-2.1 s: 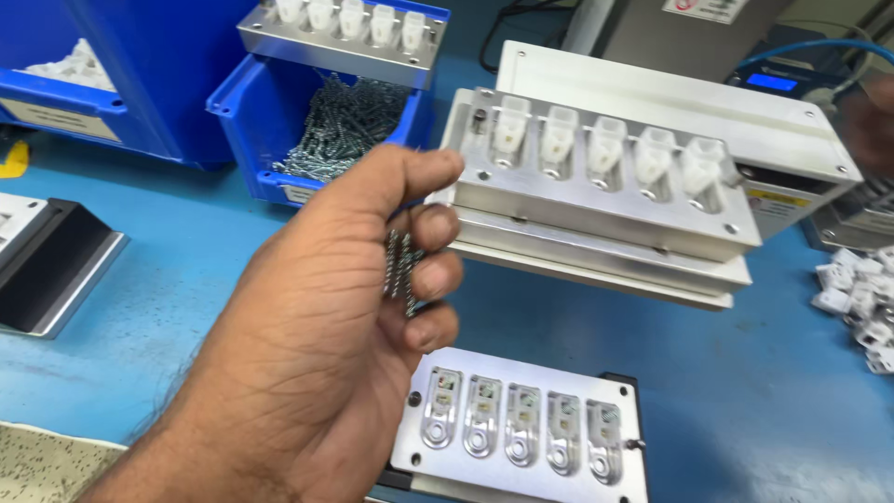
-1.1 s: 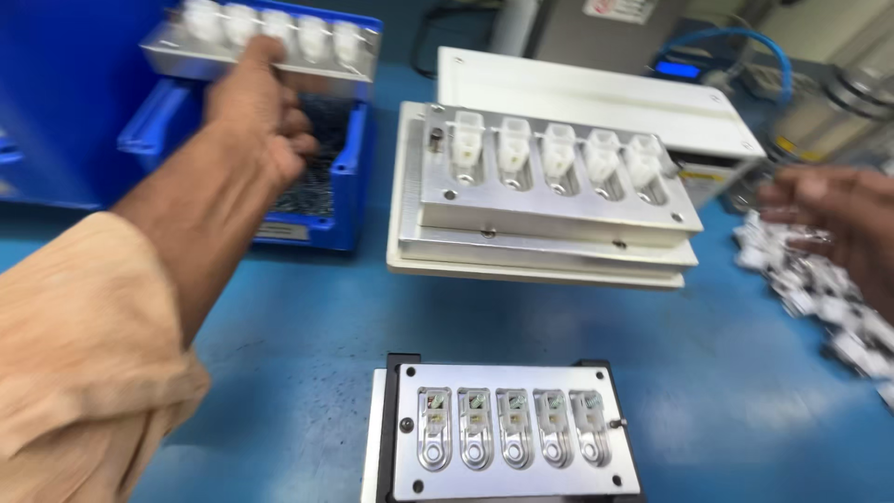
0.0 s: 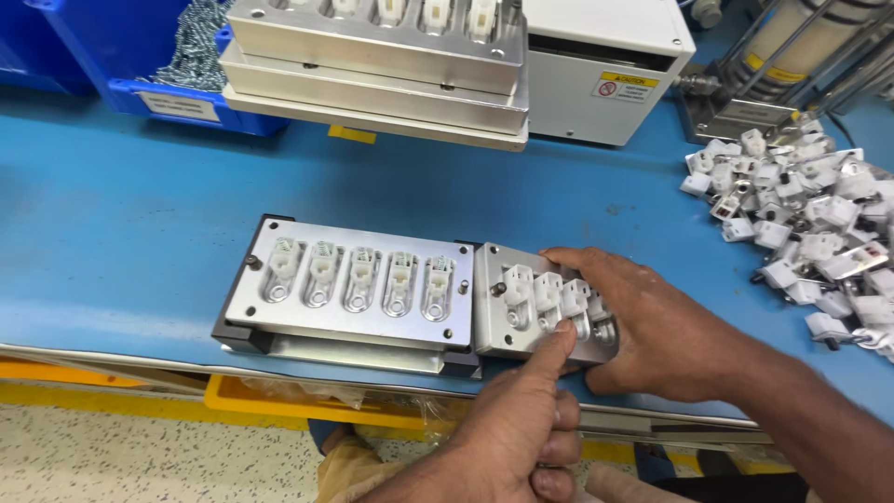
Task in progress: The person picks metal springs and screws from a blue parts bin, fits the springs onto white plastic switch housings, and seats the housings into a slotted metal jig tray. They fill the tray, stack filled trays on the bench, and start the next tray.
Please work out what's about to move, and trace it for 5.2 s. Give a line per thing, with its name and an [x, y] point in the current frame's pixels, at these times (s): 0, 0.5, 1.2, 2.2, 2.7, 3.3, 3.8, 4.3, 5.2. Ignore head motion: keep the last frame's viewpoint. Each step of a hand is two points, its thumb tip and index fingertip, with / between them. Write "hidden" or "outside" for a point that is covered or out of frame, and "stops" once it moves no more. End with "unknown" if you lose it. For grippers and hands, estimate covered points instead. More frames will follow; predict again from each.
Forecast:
metal jig tray with white housings: [550, 305] [554, 305] hidden [624, 332] stops
white plastic switch housing: hidden hidden hidden [546, 261] [491, 276] [582, 262] [584, 284] [605, 239] [621, 218]
white plastic switch housing: hidden hidden [870, 334] [619, 293] [690, 241] [724, 246] stops
left hand: [564, 324]/[569, 372] [532, 325]/[539, 358] [777, 299]/[727, 271] [588, 293]/[549, 254] [535, 299]/[514, 274] [634, 297]/[597, 256] [646, 320]/[602, 285] [640, 285]/[620, 248] [666, 265]/[647, 210]
right hand: [591, 380]/[547, 252] [726, 283]/[767, 251] [893, 340]/[885, 328] [614, 311]/[614, 282] [697, 241]/[722, 226] [678, 263]/[647, 249] [783, 344]/[761, 321] [793, 312]/[787, 289] outside

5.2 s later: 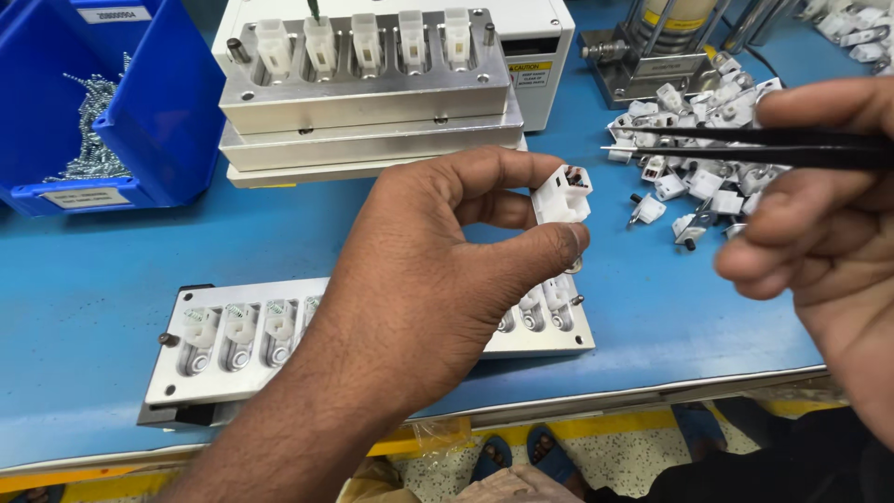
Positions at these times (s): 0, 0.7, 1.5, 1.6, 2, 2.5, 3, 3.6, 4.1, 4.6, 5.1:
small bunch of metal springs: hidden hidden hidden hidden hidden hidden [452, 301] [492, 298] [508, 348] [503, 357] [495, 325]
white plastic switch housing: [563, 198] [576, 212] [563, 217] [566, 219] [548, 200] [534, 226] [690, 263] hidden hidden hidden hidden
black tweezers: [761, 147] [714, 207] hidden hidden hidden hidden hidden hidden hidden hidden hidden
metal coil spring: hidden hidden hidden hidden hidden hidden hidden hidden [616, 258] [572, 270] [565, 271]
left hand: [567, 251]/[551, 197] [587, 268]/[571, 195] [579, 265]/[568, 224] [579, 267]/[571, 229] [558, 243]/[536, 211] [556, 262]/[527, 232] [458, 235]/[466, 253] [494, 259]/[505, 228] [505, 303]/[508, 299] [491, 326]/[502, 310] [470, 296]/[480, 271]
right hand: outside/[819, 159] [801, 179]/[746, 174] [824, 187]/[813, 172] [816, 237]/[809, 215] [815, 269]/[790, 242] [667, 210]/[642, 177] [704, 256]/[729, 249] [522, 284]/[513, 262] [626, 248]/[623, 233] [580, 274]/[582, 265] [579, 295]/[571, 268]

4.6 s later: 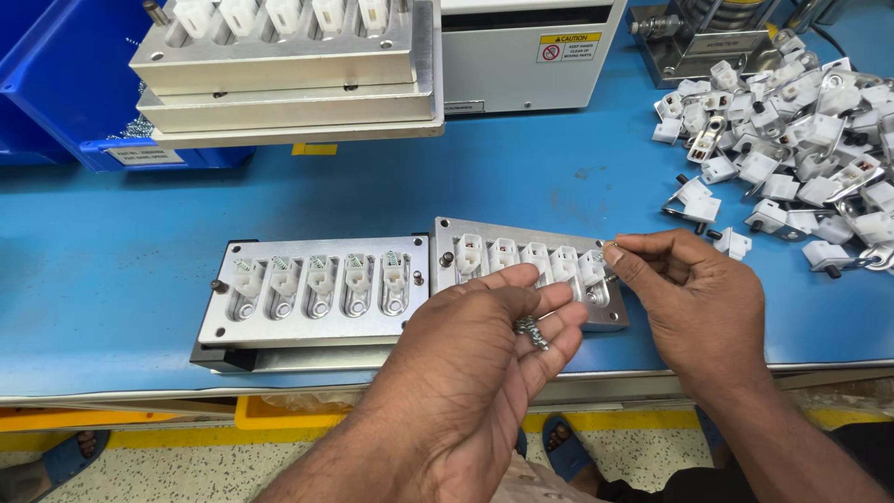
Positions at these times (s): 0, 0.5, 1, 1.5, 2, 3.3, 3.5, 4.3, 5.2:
small bunch of metal springs: [532, 331] [526, 299] [553, 246] [568, 230] [574, 255] [548, 248] [544, 261] [551, 231] [490, 213]
metal coil spring: hidden hidden hidden hidden hidden hidden [567, 255] [582, 255] [537, 249]
left hand: [522, 299]/[532, 286] [502, 268]/[513, 246] [541, 204]/[540, 199] [576, 253]/[564, 213] [589, 271]/[584, 263] [556, 266]/[547, 259] [568, 277]/[561, 268] [542, 257]/[544, 264] [477, 245]/[479, 247]
right hand: [615, 256]/[617, 248] [613, 277]/[606, 249] [603, 258]/[584, 242] [617, 253]/[605, 237] [629, 239]/[625, 247] [592, 253]/[579, 232] [600, 248]/[592, 248] [602, 259]/[597, 250] [538, 255]/[541, 240]

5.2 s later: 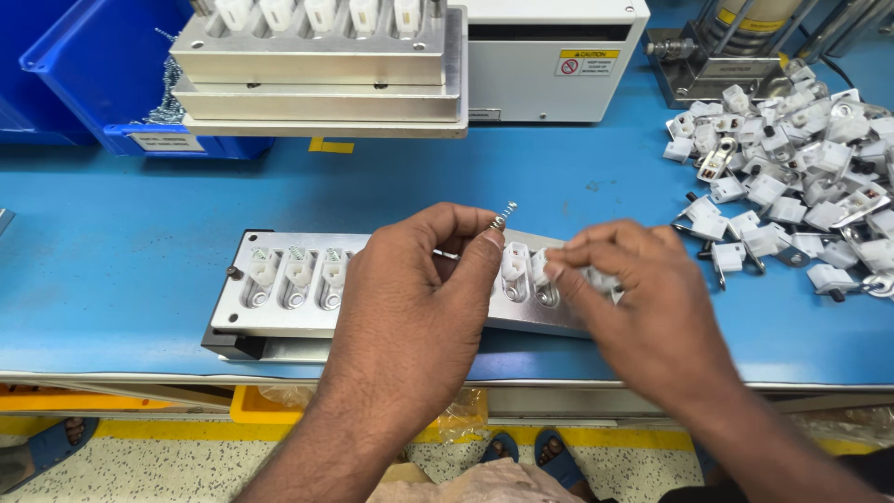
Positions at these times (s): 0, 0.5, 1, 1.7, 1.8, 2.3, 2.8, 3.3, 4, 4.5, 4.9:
small bunch of metal springs: [503, 218] [534, 247] [518, 245] [561, 207] [569, 204] [469, 192] [453, 194] hidden hidden hidden hidden
metal coil spring: hidden hidden [538, 245] [590, 195] [594, 195] [567, 210] [534, 239] hidden hidden hidden hidden
metal coil spring: hidden hidden hidden hidden hidden hidden hidden [516, 240] [498, 239] hidden hidden
left hand: [489, 248]/[490, 252] [542, 258]/[530, 239] [508, 224]/[525, 270] [542, 198]/[549, 259] [559, 199]/[556, 245] [448, 190]/[469, 244] [430, 192]/[459, 245] [504, 241]/[523, 301] [454, 260]/[480, 294] [301, 186]/[321, 161] [209, 60]/[197, 23]
right hand: [548, 263]/[551, 248] [583, 234]/[575, 231] [564, 258]/[575, 236] [630, 215]/[634, 189] [634, 216]/[637, 193] [595, 219]/[599, 202] [537, 258]/[540, 240] [547, 264]/[534, 242] [513, 244]/[515, 226] [516, 272]/[504, 251] [638, 222]/[647, 200]

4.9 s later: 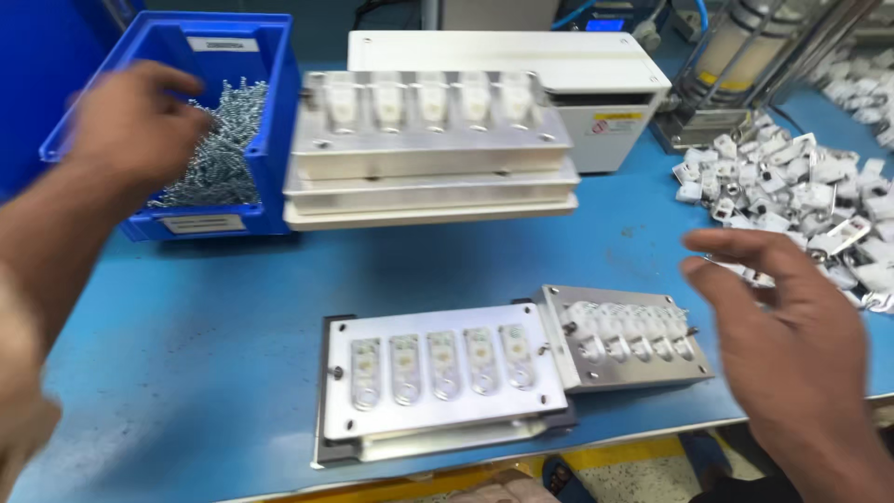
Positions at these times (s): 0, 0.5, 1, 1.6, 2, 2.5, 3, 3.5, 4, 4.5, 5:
handful of metal springs: hidden hidden [229, 144] [187, 126] [226, 93] [278, 120] [318, 66] [323, 207] [347, 199] [406, 166] [378, 210]
metal coil spring: hidden hidden hidden hidden hidden [280, 86] outside [568, 67] [555, 79] [539, 76] [517, 72]
metal coil spring: hidden hidden hidden hidden hidden hidden hidden hidden hidden [428, 151] [508, 30]
left hand: [211, 124]/[195, 86] [271, 125]/[259, 129] [234, 111]/[243, 134] [185, 107]/[198, 119] [213, 68]/[225, 87] [265, 113]/[301, 132] [314, 81]/[336, 96] [311, 161]/[356, 186] [336, 159]/[386, 186] [408, 164]/[445, 195] [371, 159]/[416, 194]
right hand: [690, 268]/[691, 246] [655, 277]/[652, 271] [665, 199]/[658, 195] [714, 238]/[700, 236] [552, 58]/[549, 22] [286, 67]/[303, 57] outside [578, 59]/[592, 51] [567, 74]/[559, 59] [464, 129]/[468, 107] outside

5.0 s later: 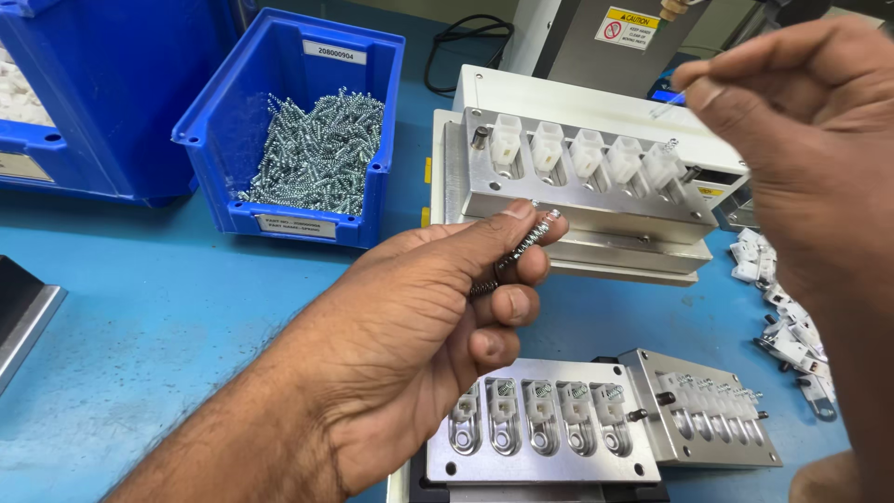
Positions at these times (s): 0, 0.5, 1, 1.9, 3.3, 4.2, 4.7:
handful of metal springs: [514, 251] [495, 242] [491, 236] [527, 213] [497, 190] [363, 266] [317, 292]
metal coil spring: [668, 105] [641, 131] [629, 136] [633, 138] hidden hidden hidden
metal coil spring: hidden hidden hidden hidden hidden [583, 100] [562, 122]
left hand: [523, 203]/[553, 243] [497, 197]/[525, 233] [490, 194]/[517, 231] [525, 180]/[551, 219] [470, 187]/[480, 246] [451, 165]/[448, 194] [292, 262]/[319, 260]
right hand: [700, 82]/[717, 66] [657, 119]/[673, 109] [645, 139]/[652, 115] [574, 194]/[558, 197] [616, 133]/[624, 121] [605, 107]/[616, 88] [581, 121]/[586, 109]

